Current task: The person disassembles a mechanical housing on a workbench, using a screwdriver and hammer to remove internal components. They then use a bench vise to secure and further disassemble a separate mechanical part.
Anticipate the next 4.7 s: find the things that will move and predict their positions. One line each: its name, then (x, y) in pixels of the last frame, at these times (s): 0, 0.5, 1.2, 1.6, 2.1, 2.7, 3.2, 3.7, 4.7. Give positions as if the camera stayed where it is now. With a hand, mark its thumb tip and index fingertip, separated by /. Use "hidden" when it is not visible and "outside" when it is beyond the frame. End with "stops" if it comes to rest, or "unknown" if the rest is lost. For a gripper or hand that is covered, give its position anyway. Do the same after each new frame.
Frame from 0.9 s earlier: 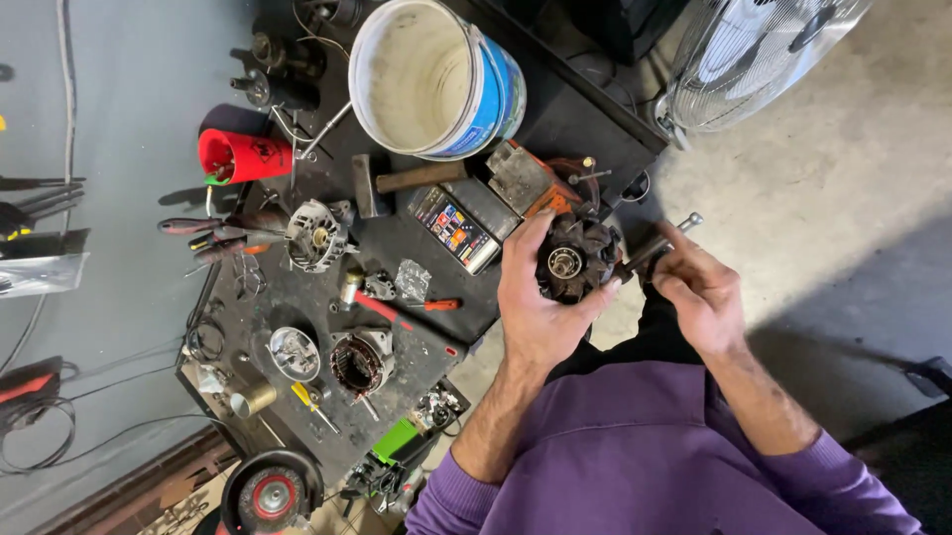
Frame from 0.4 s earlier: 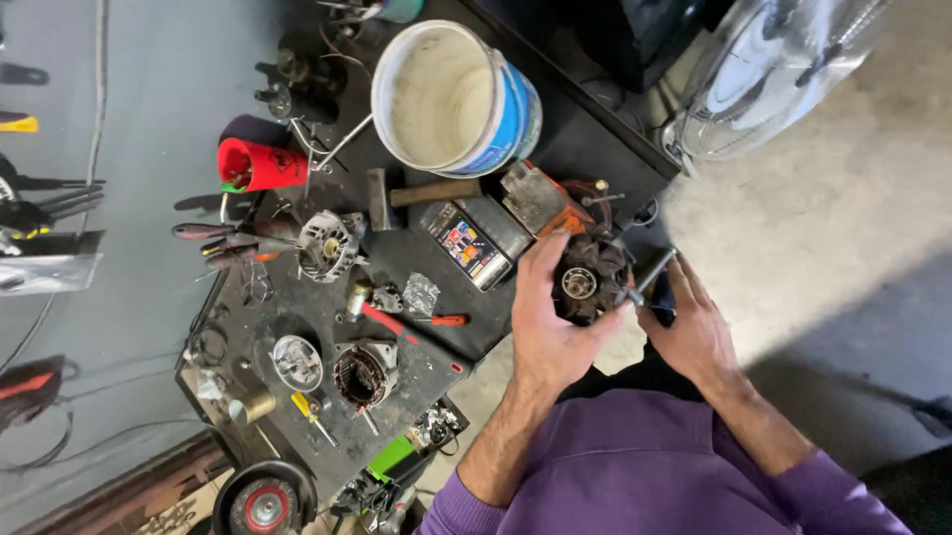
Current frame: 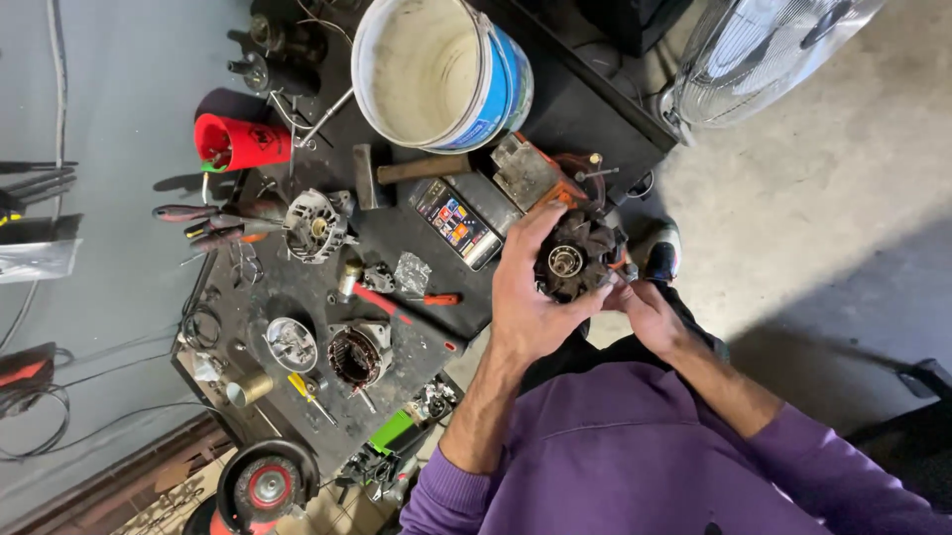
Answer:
metal vise handle: (626, 275) (641, 294) (617, 272) (584, 301) (610, 267) (601, 274) (601, 275) (614, 275) (613, 276)
left hand: (609, 290)/(561, 208) (611, 287)/(562, 209) (611, 289)/(560, 215) (603, 291)/(558, 216) (591, 291)/(540, 217) (599, 284)/(535, 218) (596, 284)/(533, 216) (607, 293)/(529, 216) (549, 314)/(546, 280)
right hand: (612, 280)/(600, 267) (698, 286)/(640, 279) (600, 279)/(602, 259) (625, 264)/(575, 289) (605, 314)/(619, 265) (584, 283)/(618, 245) (584, 280)/(607, 264) (597, 279)/(611, 245) (599, 282)/(610, 255)

